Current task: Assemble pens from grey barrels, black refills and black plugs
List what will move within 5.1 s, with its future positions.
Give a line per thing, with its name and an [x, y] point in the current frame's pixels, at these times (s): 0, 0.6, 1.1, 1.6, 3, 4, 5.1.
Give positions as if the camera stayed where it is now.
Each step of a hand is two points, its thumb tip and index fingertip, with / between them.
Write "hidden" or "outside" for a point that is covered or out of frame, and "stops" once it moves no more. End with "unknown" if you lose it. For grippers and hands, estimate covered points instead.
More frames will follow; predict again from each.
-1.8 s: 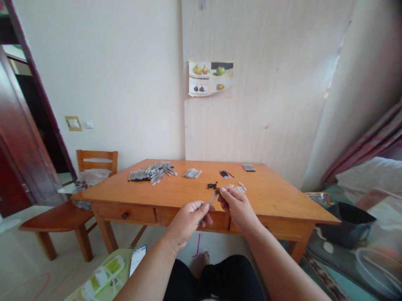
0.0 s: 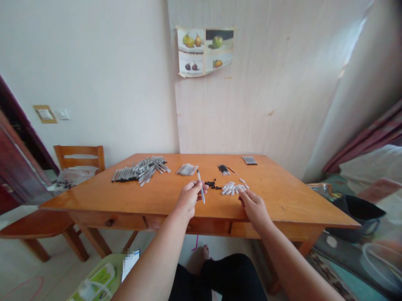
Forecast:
grey pen with black end plug: [201, 187] [209, 165] [213, 163] [212, 162] [215, 163] stops
translucent pen cap: [242, 181] [242, 181] [242, 181] [242, 181] [225, 176] [225, 174] [224, 171]
left hand: [203, 183]/[203, 184] [211, 162]/[210, 164] [216, 161]/[215, 163] [215, 160]/[214, 162] [216, 159]/[214, 161] [219, 161]/[217, 162] [220, 161]/[219, 164]
right hand: [241, 191]/[241, 201] [237, 193]/[238, 202] [236, 192]/[237, 201] [244, 177]/[245, 177] [223, 175]/[225, 178] [224, 174]/[224, 176] [225, 172]/[225, 175]

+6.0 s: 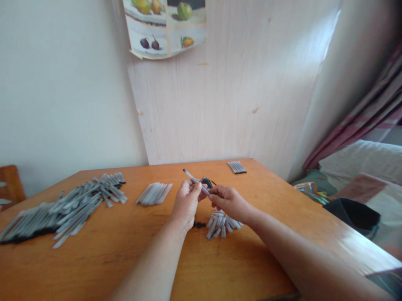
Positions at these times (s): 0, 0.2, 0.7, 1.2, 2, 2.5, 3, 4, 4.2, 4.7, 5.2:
grey pen with black end plug: [197, 183] [198, 183] [201, 178] [209, 190] [234, 169] [244, 166] stops
translucent pen cap: [209, 194] [208, 195] hidden hidden [224, 161] hidden hidden hidden hidden hidden hidden
left hand: [202, 183]/[200, 183] [202, 183]/[199, 182] [204, 187]/[204, 182] [203, 194]/[206, 190] [188, 188]/[189, 186] [183, 188]/[185, 188] stops
right hand: [209, 197]/[208, 199] [209, 196]/[209, 200] [218, 184]/[218, 191] [218, 189]/[221, 194] [240, 173]/[240, 177] [249, 170]/[249, 173] [244, 167]/[245, 169] [240, 170]/[242, 171] [240, 171]/[242, 172] [240, 171]/[242, 172] [246, 167]/[245, 172]

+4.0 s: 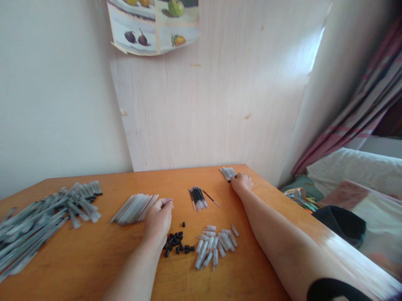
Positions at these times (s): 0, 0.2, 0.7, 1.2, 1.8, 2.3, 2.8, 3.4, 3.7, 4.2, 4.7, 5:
left hand: [171, 202]/[172, 201] [171, 202]/[173, 201] [171, 202]/[172, 201] [171, 202]/[172, 201] [171, 203]/[173, 201] [172, 203]/[173, 200] [171, 203]/[173, 201] [172, 201]/[173, 200] [172, 202]/[174, 199] [173, 204]/[175, 202] [164, 202]/[167, 200] [151, 209]/[153, 205]
right hand: [233, 178]/[235, 179] [233, 179]/[235, 180] [233, 179]/[235, 180] [239, 175]/[238, 180] [233, 177]/[232, 179] [233, 176]/[233, 179] [238, 174]/[236, 178] [242, 177]/[239, 178] [243, 179]/[239, 180] [240, 184]/[237, 185] stops

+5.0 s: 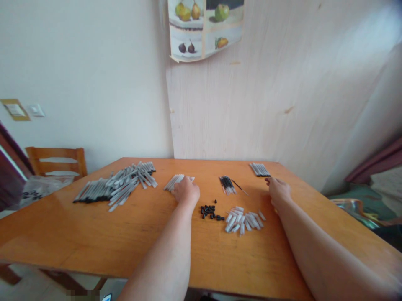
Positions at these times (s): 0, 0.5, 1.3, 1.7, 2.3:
empty grey pen barrel: [190, 182] [192, 183] [198, 186] [201, 181] [201, 175]
left hand: [191, 184]/[192, 182] [192, 186]/[192, 184] [195, 189]/[194, 190] [197, 185]/[197, 186] [204, 176]/[205, 172]
right hand: [269, 179]/[266, 180] [269, 179]/[266, 180] [248, 187]/[248, 188] [245, 193]/[247, 195] [248, 188]/[250, 194]

